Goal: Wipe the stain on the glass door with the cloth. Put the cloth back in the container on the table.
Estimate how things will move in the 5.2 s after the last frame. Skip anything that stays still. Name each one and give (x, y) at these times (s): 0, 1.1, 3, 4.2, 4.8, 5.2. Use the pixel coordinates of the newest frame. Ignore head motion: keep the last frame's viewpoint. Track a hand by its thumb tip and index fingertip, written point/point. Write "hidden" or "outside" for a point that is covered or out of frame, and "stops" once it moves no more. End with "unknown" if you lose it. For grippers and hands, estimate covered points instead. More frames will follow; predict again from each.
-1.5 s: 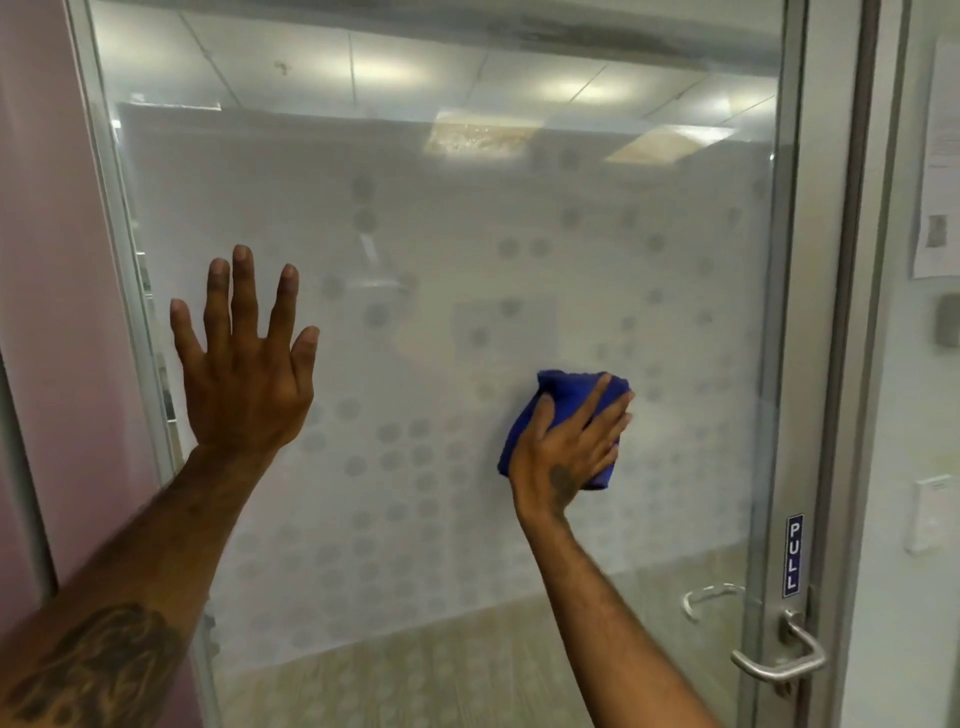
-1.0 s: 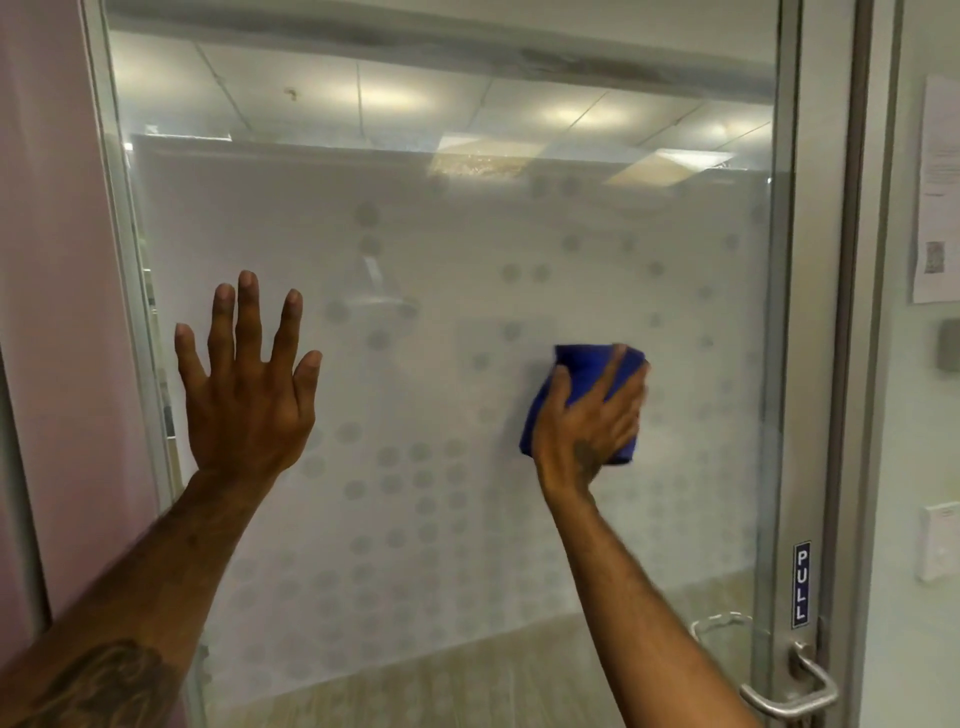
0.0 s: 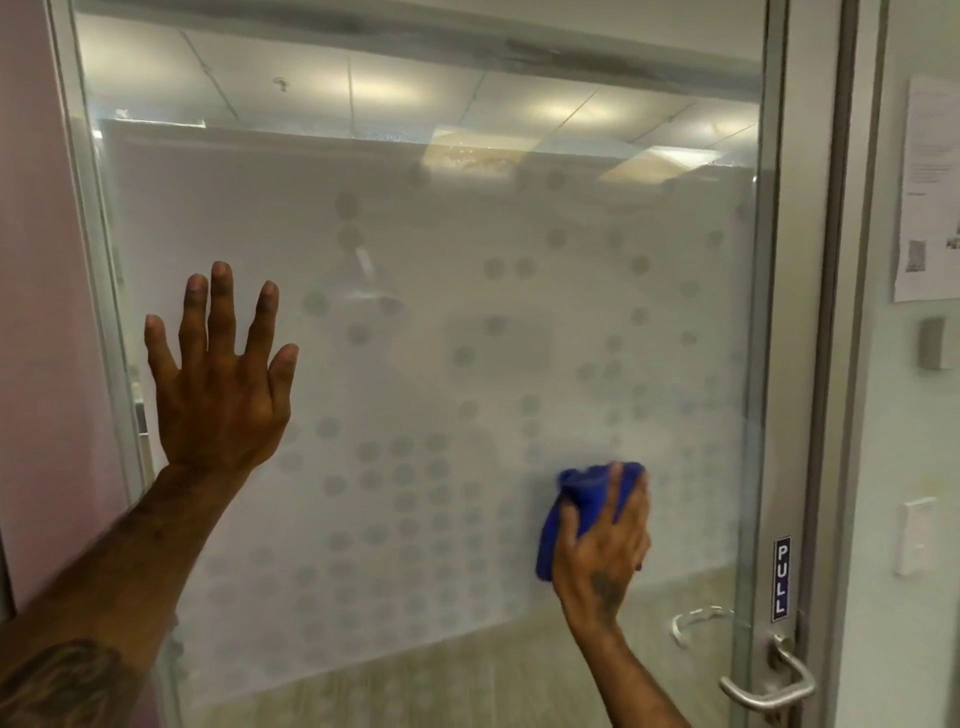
blue cloth: (591, 519) (395, 365) (687, 382) outside outside outside
left hand: (290, 348)/(253, 282) (291, 348)/(254, 283) (276, 349)/(252, 289) (546, 693)/(570, 681) outside outside
right hand: (567, 503)/(618, 467) (350, 414)/(341, 340) (677, 364)/(734, 332) outside/(548, 625) outside outside

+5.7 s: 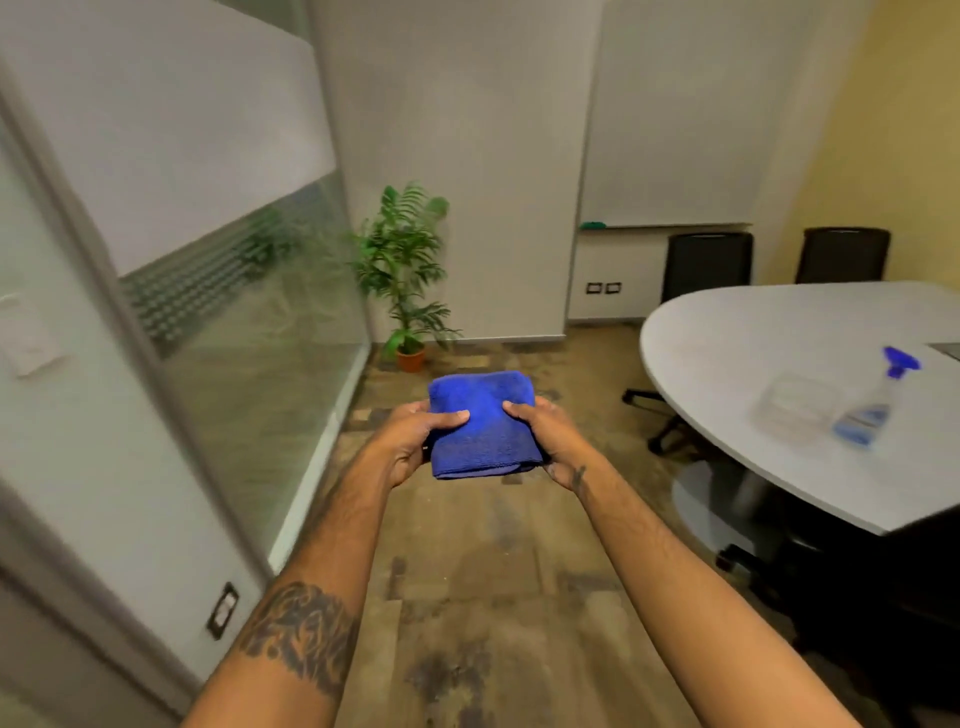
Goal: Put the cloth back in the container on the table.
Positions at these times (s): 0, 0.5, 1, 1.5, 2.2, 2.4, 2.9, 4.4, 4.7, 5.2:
blue cloth: (483, 425) (641, 403) (704, 381) (776, 377) (821, 363) (820, 359) (815, 370) (799, 404) stops
clear spray bottle with blue trigger: (871, 405) (871, 405) (871, 405) (871, 405) (871, 405) (871, 405) (871, 405) (871, 405) (879, 407) (892, 355)
left hand: (471, 422)/(460, 413) (626, 400)/(613, 382) (691, 375)/(687, 362) (762, 355)/(759, 354) (797, 364)/(801, 345) (797, 355)/(805, 339) (791, 365)/(798, 354) (803, 400)/(789, 385) stops
right hand: (502, 404)/(500, 402) (664, 394)/(656, 389) (730, 380)/(727, 378) (799, 378)/(796, 376) (841, 370)/(839, 369) (836, 365)/(840, 367) (833, 374)/(836, 377) (871, 400)/(910, 401) (869, 394)/(892, 395) (881, 344)/(904, 342)

